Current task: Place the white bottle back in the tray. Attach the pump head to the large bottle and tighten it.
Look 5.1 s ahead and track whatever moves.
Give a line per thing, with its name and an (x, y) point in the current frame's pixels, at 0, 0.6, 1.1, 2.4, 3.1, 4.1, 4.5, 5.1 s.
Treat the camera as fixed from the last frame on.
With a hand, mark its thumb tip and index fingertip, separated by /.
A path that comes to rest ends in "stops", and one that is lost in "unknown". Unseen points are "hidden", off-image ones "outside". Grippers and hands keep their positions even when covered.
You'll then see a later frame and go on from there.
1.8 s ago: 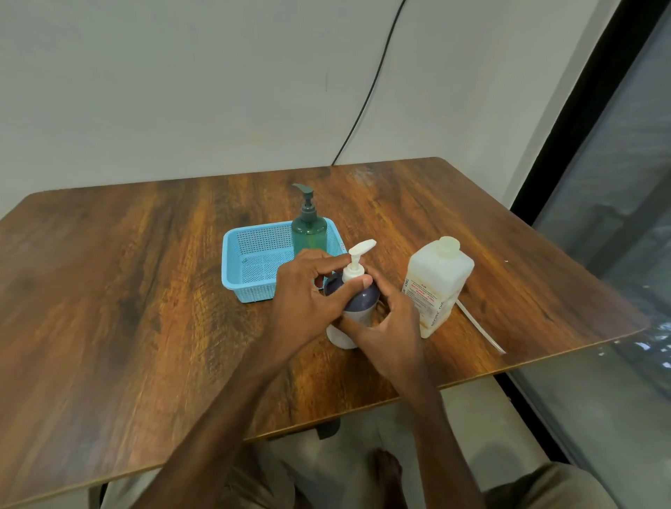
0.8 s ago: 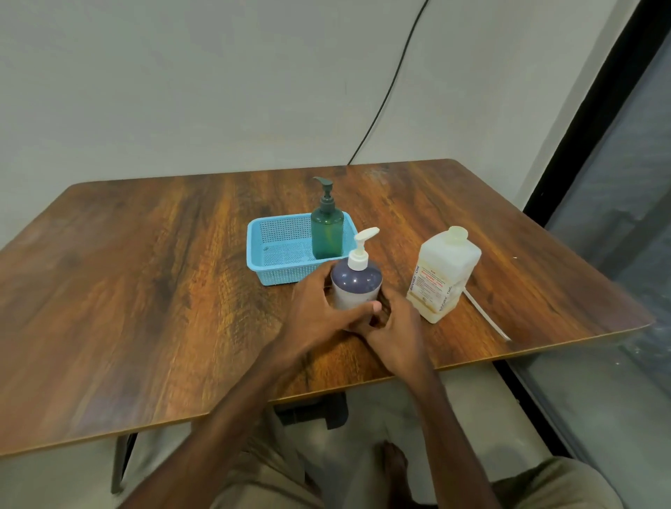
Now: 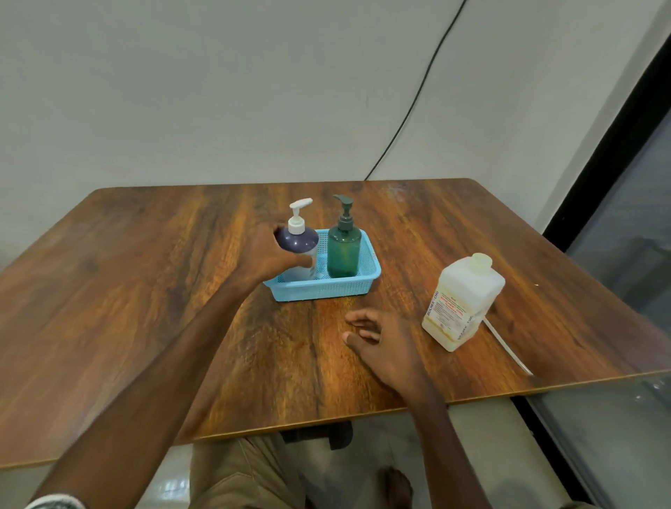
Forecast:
large translucent square bottle: (462, 302) (462, 302) (462, 302) (467, 301) (437, 302) stops
white pump head with long tube: (500, 339) (500, 339) (500, 339) (496, 329) (492, 230) (461, 240) (462, 242) (456, 240)
left hand: (313, 260)/(296, 232) (314, 256)/(290, 222) (307, 257)/(292, 221) (497, 316)/(457, 257) (453, 312)/(434, 261) (458, 305)/(441, 261) (456, 304)/(444, 256) (457, 307)/(440, 255)
right hand: (345, 334)/(346, 313) (324, 240)/(354, 219) (340, 247)/(353, 218) (500, 302)/(507, 293) (486, 233)/(498, 216) (450, 259)/(461, 231) (439, 257)/(463, 238) (435, 257)/(461, 241)

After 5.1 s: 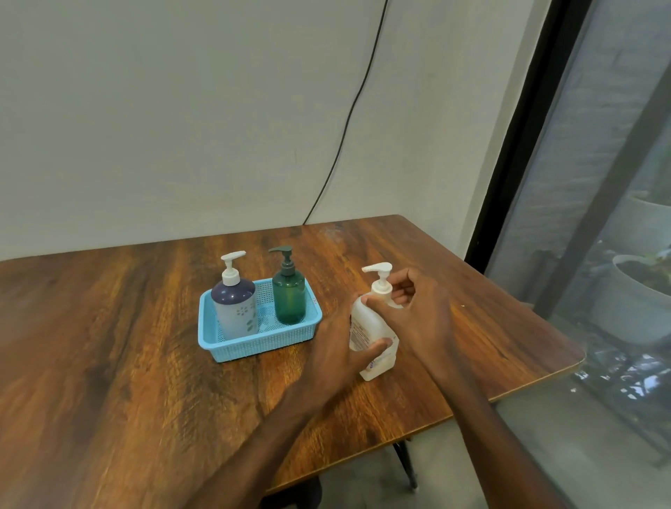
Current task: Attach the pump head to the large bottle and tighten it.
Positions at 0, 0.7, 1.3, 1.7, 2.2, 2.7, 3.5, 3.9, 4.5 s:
large translucent square bottle: (374, 334) (380, 335) (381, 335) (382, 334) (382, 335) (382, 334) (382, 335) (382, 336) (402, 329)
white pump head with long tube: (382, 279) (389, 280) (392, 283) (389, 281) (389, 281) (389, 282) (389, 282) (391, 281) (414, 275)
left hand: (392, 340)/(370, 294) (410, 302)/(381, 277) (421, 295)/(404, 267) (390, 302)/(384, 272) (397, 300)/(388, 275) (399, 297)/(388, 279) (398, 296)/(397, 289) (398, 300)/(389, 279) (371, 316)/(369, 295)
right hand: (365, 297)/(386, 279) (368, 324)/(383, 303) (373, 326)/(383, 306) (370, 322)/(383, 288) (371, 322)/(382, 293) (370, 322)/(381, 293) (372, 323)/(382, 297) (367, 345)/(398, 304) (389, 343)/(420, 306)

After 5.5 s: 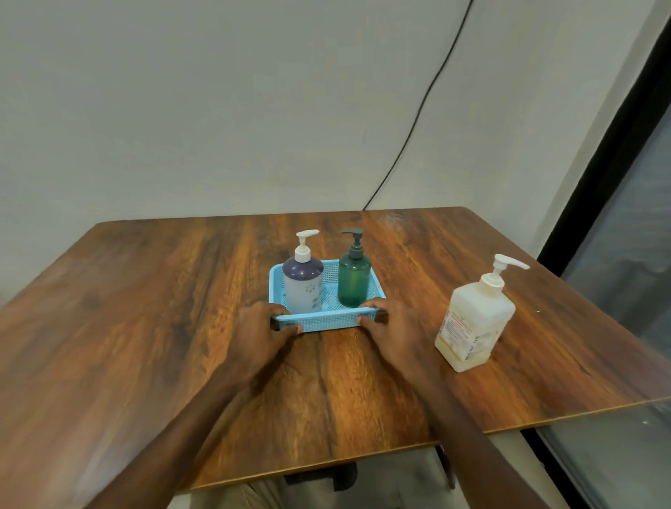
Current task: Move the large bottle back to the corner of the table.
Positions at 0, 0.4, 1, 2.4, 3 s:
light blue plastic tray: (327, 298) (326, 275) (322, 249) stops
large translucent square bottle: (474, 324) (474, 324) (474, 324) (474, 315) (485, 201)
white pump head with long tube: (497, 271) (497, 271) (497, 271) (487, 262) (504, 161)
left hand: (302, 327)/(296, 314) (302, 300)/(295, 289) (300, 272)/(291, 261) (436, 311)/(430, 297) (444, 290)/(435, 256)
right hand: (358, 318)/(360, 302) (356, 294)/(357, 284) (347, 264)/(351, 255) (457, 344)/(494, 308) (468, 220)/(495, 207)

